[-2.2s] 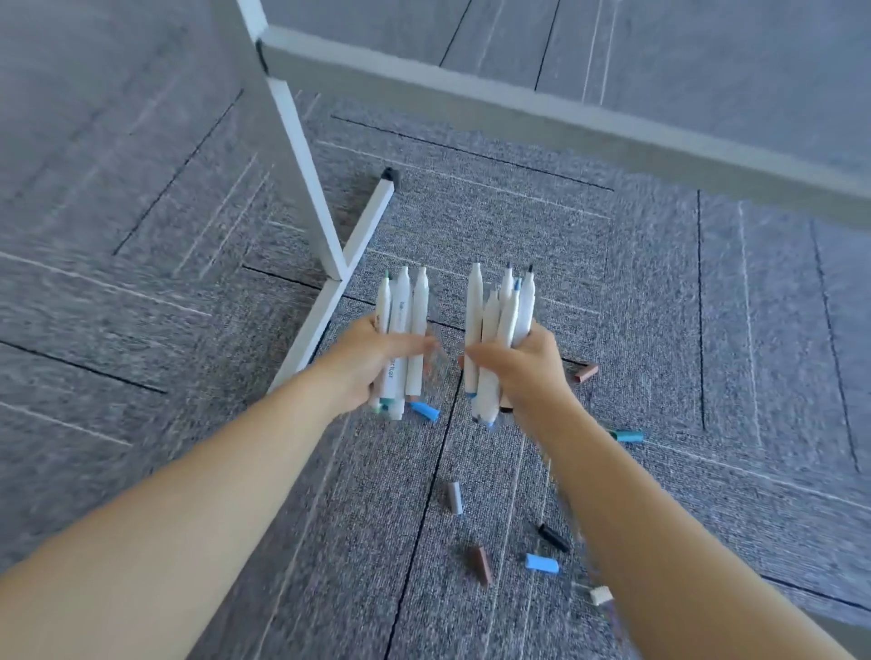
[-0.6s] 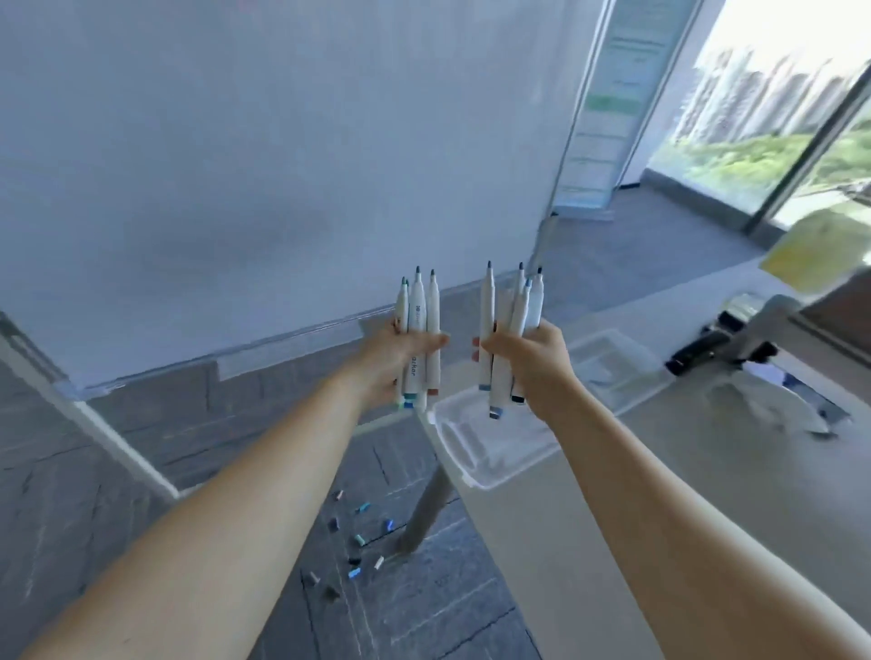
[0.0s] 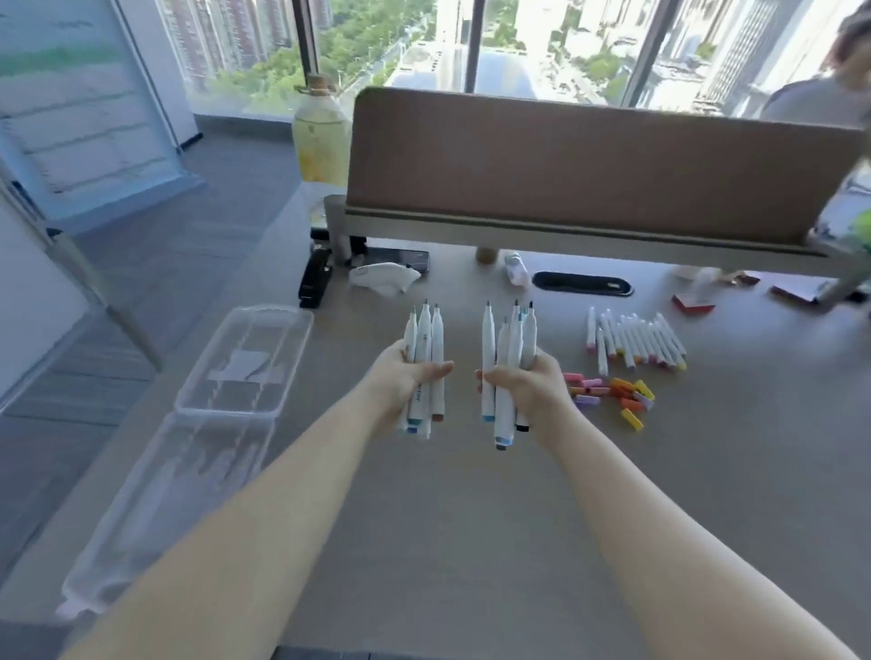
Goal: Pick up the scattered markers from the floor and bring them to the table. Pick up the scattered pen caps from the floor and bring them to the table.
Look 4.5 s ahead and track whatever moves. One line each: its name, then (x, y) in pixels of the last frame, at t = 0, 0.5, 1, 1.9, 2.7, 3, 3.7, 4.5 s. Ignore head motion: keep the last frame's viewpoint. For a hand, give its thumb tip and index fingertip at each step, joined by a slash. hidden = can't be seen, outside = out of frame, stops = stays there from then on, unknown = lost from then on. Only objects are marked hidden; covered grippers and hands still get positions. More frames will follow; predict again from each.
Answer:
bunch of white markers: (425, 367) (555, 306) (547, 297) (539, 304) (539, 306) (539, 306) (539, 306) hidden
bunch of white markers: (508, 372) (598, 319) (566, 319) (568, 325) (568, 329) (568, 330) (568, 330) hidden
left hand: (453, 365)/(441, 357) (549, 326)/(536, 316) (543, 323)/(529, 322) (517, 319)/(506, 314) (509, 326)/(491, 314) (508, 326)/(489, 314) (419, 329)/(394, 316) outside
right hand: (482, 376)/(488, 364) (564, 333)/(574, 323) (542, 329)/(547, 324) (556, 328)/(570, 318) (572, 330)/(587, 322) (571, 331)/(583, 324) (480, 312)/(480, 302) outside

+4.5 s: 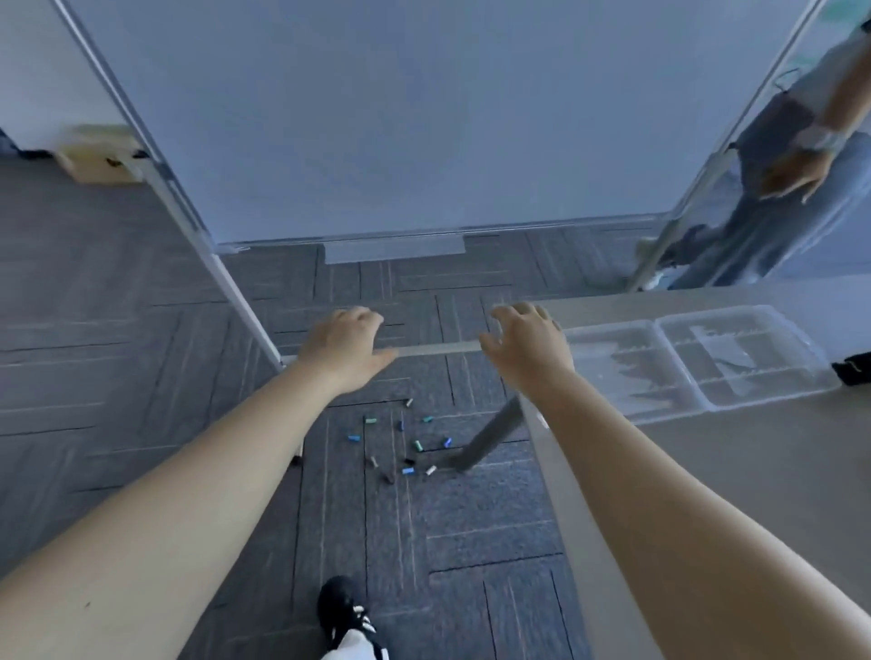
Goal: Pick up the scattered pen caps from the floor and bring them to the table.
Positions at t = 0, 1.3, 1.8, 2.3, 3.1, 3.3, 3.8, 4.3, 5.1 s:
sky blue cap: (354, 438) (354, 438) (354, 438) (359, 443) (368, 457) (370, 460) (375, 466) (384, 471) (386, 461)
light blue cap: (407, 471) (407, 471) (407, 471) (407, 471) (407, 469) (408, 469) (406, 455) (418, 460) (427, 453)
dark brown cap: (386, 479) (386, 479) (386, 479) (386, 479) (386, 479) (386, 479) (386, 479) (388, 479) (393, 462)
black cap: (408, 461) (408, 461) (408, 461) (408, 461) (408, 461) (408, 461) (408, 461) (406, 464) (424, 452)
left hand: (399, 343)/(382, 309) (359, 433)/(352, 418) (358, 447)/(358, 430) (359, 445)/(357, 443) (381, 457)/(369, 459) (379, 460)/(372, 461) (382, 469)/(386, 467) (392, 486)/(393, 472) (396, 466)/(400, 458)
right hand: (485, 327)/(493, 310) (387, 419)/(390, 409) (396, 435)/(397, 424) (390, 441)/(389, 434) (401, 472)/(403, 464) (402, 470)/(404, 465) (403, 456)/(399, 453) (409, 461)/(409, 459) (418, 454)/(416, 448)

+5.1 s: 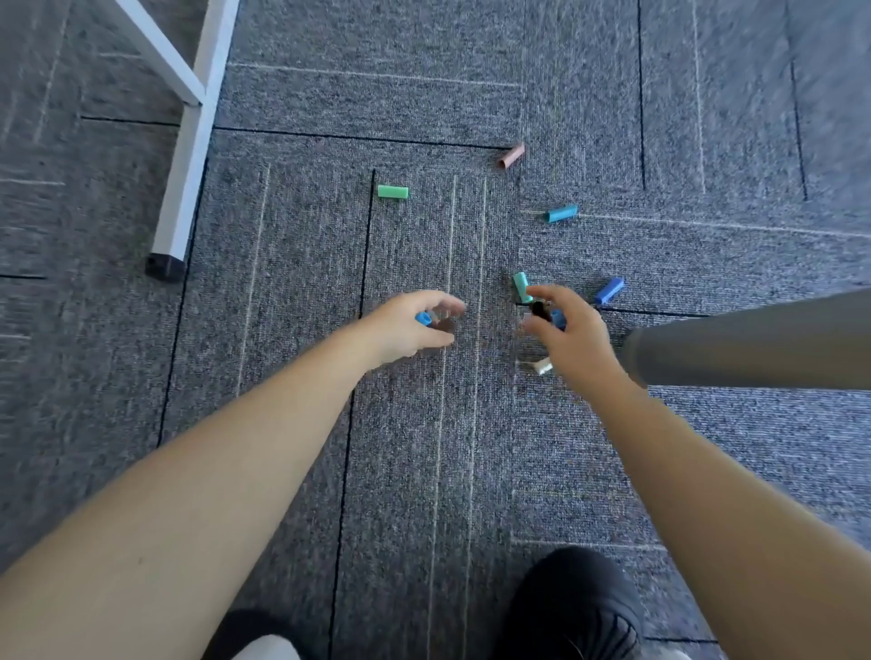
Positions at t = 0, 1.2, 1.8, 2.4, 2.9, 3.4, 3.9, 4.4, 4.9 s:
sky blue cap: (425, 318) (509, 288) (493, 258) (415, 171) (375, 173) (385, 179) (403, 161) (471, 173) (472, 151)
white cap: (542, 365) (578, 318) (615, 292) (541, 197) (522, 163) (526, 192) (523, 172) (613, 192) (650, 237)
mint green cap: (521, 286) (524, 290) (512, 273) (433, 179) (380, 168) (393, 175) (414, 156) (476, 167) (478, 142)
light green cap: (393, 192) (393, 192) (393, 192) (394, 192) (395, 191) (405, 195) (428, 178) (484, 190) (558, 208)
reddish brown cap: (512, 156) (512, 156) (512, 156) (512, 156) (512, 156) (512, 156) (508, 168) (599, 173) (636, 219)
left hand: (453, 337)/(468, 317) (512, 307)/(532, 271) (513, 283)/(503, 268) (444, 202)/(438, 186) (401, 194)/(391, 168) (410, 196)/(394, 186) (441, 186)/(427, 173) (496, 193)/(484, 181) (570, 219)/(554, 197)
right hand: (523, 314)/(520, 294) (568, 308)/(569, 293) (592, 275)/(621, 285) (519, 196)/(538, 188) (499, 163)/(507, 150) (508, 186)/(514, 179) (509, 174)/(506, 155) (588, 178)/(603, 175) (621, 220)/(640, 220)

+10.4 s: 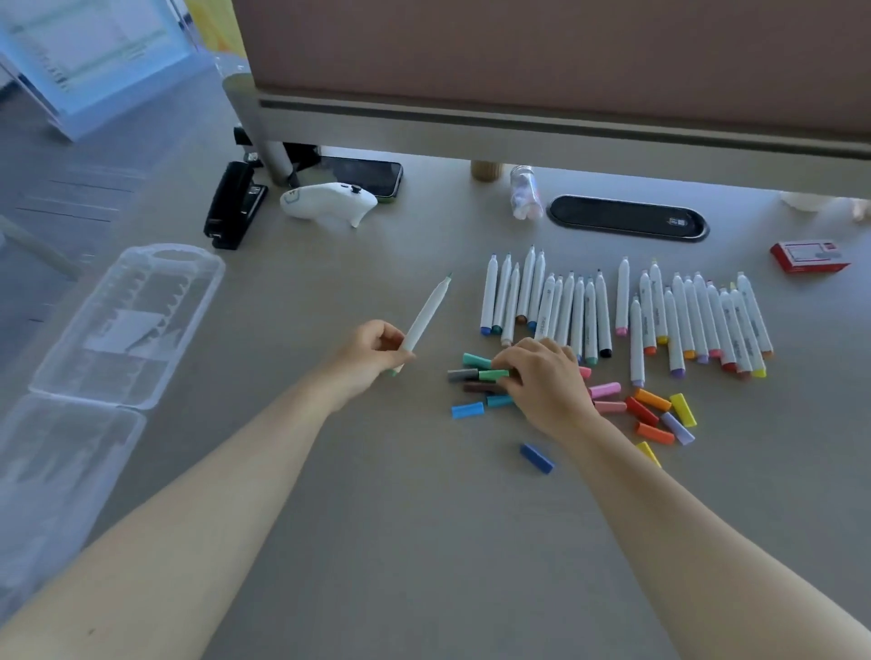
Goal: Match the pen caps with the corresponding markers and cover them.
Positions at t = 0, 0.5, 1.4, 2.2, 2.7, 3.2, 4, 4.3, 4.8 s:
light green cap: (493, 374) (494, 345) (487, 335) (454, 280) (432, 237) (395, 246) stops
white marker with green end: (423, 321) (418, 338) (416, 351) (422, 304) (410, 268) (397, 284) stops
white marker with blue end: (489, 295) (489, 295) (489, 295) (489, 295) (486, 284) (464, 265) (618, 377) (630, 391) (644, 388)
left hand: (412, 352)/(406, 345) (406, 369)/(402, 363) (375, 362)/(386, 358) (418, 324)/(403, 325) (423, 283)/(399, 285) (414, 287)/(387, 283) (537, 454)/(541, 406) (546, 444)/(545, 419) (578, 387)/(572, 375)
right hand: (496, 368)/(486, 351) (502, 350)/(489, 330) (474, 338)/(465, 320) (456, 267)/(464, 250) (476, 293)/(502, 297) (464, 279)/(471, 285) (612, 391)/(610, 372) (624, 408)/(622, 387) (637, 402)/(636, 382)

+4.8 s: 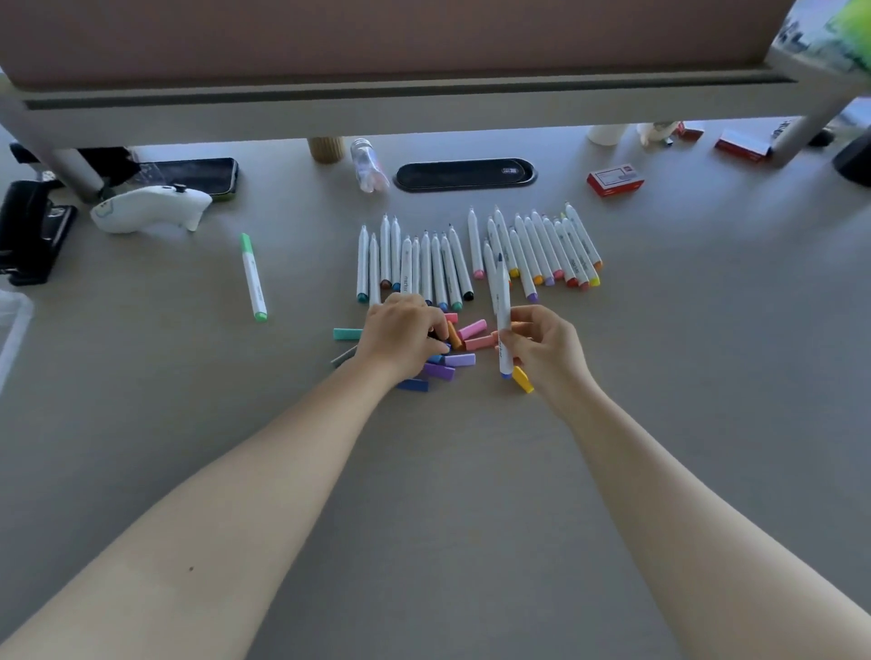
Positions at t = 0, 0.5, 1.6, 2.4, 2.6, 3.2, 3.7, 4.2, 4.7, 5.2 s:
royal blue cap: hidden hidden (343, 292) (306, 273) (278, 224) (271, 238) (260, 243) stops
teal cap: (383, 370) (383, 370) (383, 370) (383, 370) (383, 370) (383, 370) (383, 370) (388, 368) (379, 333) (325, 313)
white marker with blue end: (504, 316) (494, 309) (396, 311) (316, 285) (290, 255) (276, 278) (257, 281) stops
white marker with teal end: (362, 264) (362, 264) (362, 264) (362, 264) (362, 264) (355, 256) (354, 230) (456, 298) (452, 327) (374, 331)
left hand: (449, 332)/(444, 323) (440, 309)/(435, 317) (330, 277)/(327, 276) (297, 260)/(287, 260) (301, 236)/(285, 212) (286, 243)/(272, 221) (275, 245)/(263, 221) (385, 371)/(391, 334) (397, 341)/(385, 320) (319, 296)/(300, 301)
right hand: (498, 329)/(496, 313) (489, 326)/(488, 312) (415, 320)/(411, 307) (349, 295)/(344, 292) (322, 266)/(312, 267) (345, 269)/(373, 275) (354, 250)/(355, 245) (444, 298)/(449, 288) (439, 339)/(443, 326) (380, 350)/(387, 339)

